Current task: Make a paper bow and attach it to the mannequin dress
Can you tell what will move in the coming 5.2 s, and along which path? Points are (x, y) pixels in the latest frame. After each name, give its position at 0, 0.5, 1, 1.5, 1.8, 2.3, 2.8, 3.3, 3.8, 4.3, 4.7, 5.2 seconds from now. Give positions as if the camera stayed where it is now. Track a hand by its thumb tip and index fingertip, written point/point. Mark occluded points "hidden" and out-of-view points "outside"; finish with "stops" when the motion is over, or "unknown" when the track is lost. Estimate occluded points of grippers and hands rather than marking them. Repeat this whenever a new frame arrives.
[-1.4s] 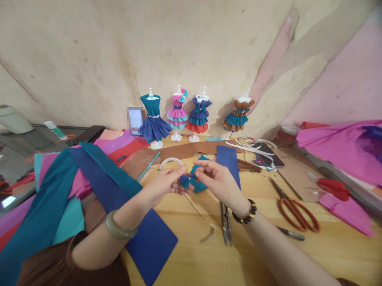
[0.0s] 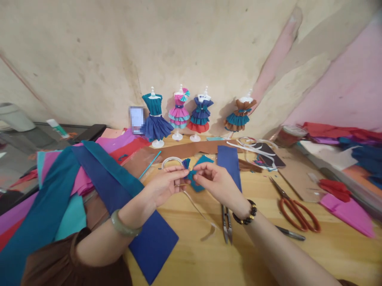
blue and teal pleated paper bow: (189, 172) (191, 172) (192, 174) (195, 176) (196, 177) (189, 172) (190, 175) (186, 168) (198, 180) (196, 180) (189, 176) (190, 176)
small metal thread snips: (227, 225) (227, 225) (227, 225) (227, 225) (227, 225) (227, 225) (228, 226) (218, 170) (212, 164) (210, 168) (207, 166) (206, 171)
left hand: (190, 172)/(188, 170) (192, 173)/(191, 172) (194, 174)/(191, 174) (199, 179)/(198, 178) (195, 174)/(196, 175) (192, 176)/(189, 177) (194, 177)/(188, 177) (190, 170)/(187, 170) (201, 186)/(199, 180) (197, 177)/(195, 181) (194, 177)/(192, 179) (194, 176)/(190, 177)
right hand: (193, 177)/(193, 172) (195, 176)/(193, 168) (196, 177)/(194, 167) (194, 172)/(198, 178) (196, 169)/(201, 175) (205, 175)/(200, 171) (233, 221)/(222, 218) (200, 175)/(202, 172) (197, 169)/(201, 177) (195, 171)/(200, 180) (206, 165)/(201, 174) (207, 171)/(208, 185)

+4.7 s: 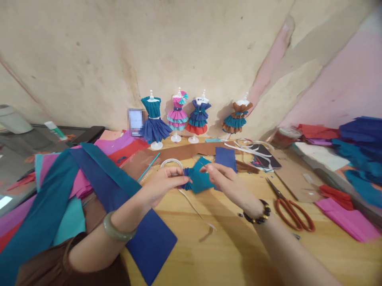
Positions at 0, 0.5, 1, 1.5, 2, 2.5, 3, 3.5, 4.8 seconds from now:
blue and teal pleated paper bow: (187, 178) (189, 178) (190, 177) (190, 178) (192, 178) (193, 180) (192, 181) (192, 182) (195, 187)
small metal thread snips: (204, 169) (203, 174) (203, 172) (202, 172) (202, 173) (202, 174) (200, 177) (200, 177) (202, 182)
left hand: (192, 179)/(190, 181) (192, 178)/(189, 179) (193, 179)/(190, 179) (194, 180)/(196, 176) (196, 182)/(197, 177) (196, 181)/(198, 179) (198, 182)/(197, 183) (199, 183)/(197, 184) (200, 189)/(200, 194)
right hand: (204, 167)/(199, 176) (205, 174)/(206, 187) (204, 173)/(207, 186) (204, 174)/(206, 186) (203, 175)/(209, 188) (203, 175)/(211, 190) (202, 179)/(215, 193) (203, 179)/(214, 194) (204, 183)/(214, 197)

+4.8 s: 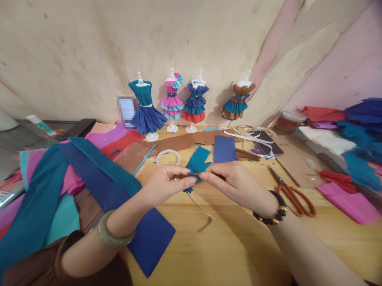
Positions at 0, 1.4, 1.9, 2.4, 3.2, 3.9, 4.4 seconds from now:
blue and teal pleated paper bow: (191, 179) (191, 181) (187, 174) (186, 169) (193, 177) (183, 165) (184, 168)
small metal thread snips: (197, 174) (198, 176) (210, 162) (207, 165) (207, 168) (216, 181) (197, 165)
left hand: (196, 180)/(197, 185) (201, 184)/(198, 190) (193, 169)/(193, 169) (188, 163)/(183, 162) (195, 177)/(197, 177) (187, 165)/(186, 166) (189, 168)/(189, 166)
right hand: (200, 175)/(212, 188) (199, 176)/(208, 188) (202, 166)/(196, 168) (191, 176)/(194, 176) (195, 177)/(198, 181) (208, 180)/(224, 190) (201, 163)/(203, 177)

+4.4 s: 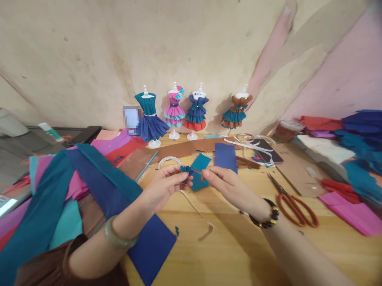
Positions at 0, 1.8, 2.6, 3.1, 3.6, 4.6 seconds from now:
blue and teal pleated paper bow: (186, 175) (192, 179) stops
small metal thread snips: (198, 172) (200, 173) (199, 177) (197, 176) (197, 180) (205, 171)
left hand: (191, 175)/(190, 173) (195, 179)/(196, 178) (198, 183)/(200, 183) (198, 185)/(199, 187) (198, 185)/(199, 185) (197, 185)/(197, 182)
right hand: (202, 171)/(204, 184) (203, 173)/(206, 187) (201, 178)/(208, 191) (204, 175)/(211, 189) (203, 179)/(214, 193) (211, 169)/(214, 185)

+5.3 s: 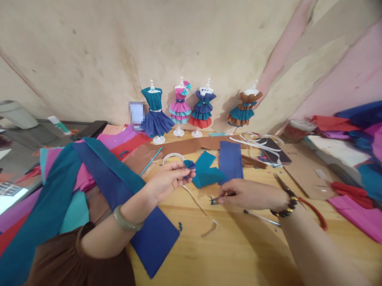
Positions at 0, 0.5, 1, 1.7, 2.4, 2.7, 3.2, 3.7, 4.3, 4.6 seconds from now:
blue and teal pleated paper bow: (189, 167) (191, 170) (200, 176) (197, 174) (198, 176) (200, 178) (201, 179) (202, 180) (197, 172) (197, 173)
small metal thread snips: (222, 196) (225, 207) stops
left hand: (191, 171)/(191, 168) (195, 175)/(192, 169) (206, 189)/(200, 158) (194, 178)/(191, 178) (201, 176)/(196, 175) (200, 176)/(196, 180) (202, 179)/(197, 180) (202, 180)/(199, 180) (198, 173)/(192, 174) (197, 174)/(193, 170)

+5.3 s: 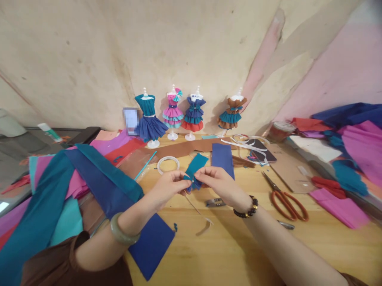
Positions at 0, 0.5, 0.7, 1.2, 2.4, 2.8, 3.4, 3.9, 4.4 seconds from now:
left hand: (193, 183)/(191, 185) (193, 181)/(190, 183) (194, 184)/(190, 186) (192, 180)/(189, 181) (192, 179)/(191, 171) (188, 171)/(187, 172) (188, 173)/(186, 172) (189, 179)/(185, 165) (183, 176)/(182, 165)
right hand: (193, 174)/(196, 182) (195, 175)/(197, 181) (195, 175)/(196, 181) (195, 175)/(196, 181) (194, 173)/(193, 169) (190, 176)/(193, 173) (193, 172)/(195, 169) (189, 175)/(191, 164) (194, 167)/(192, 165)

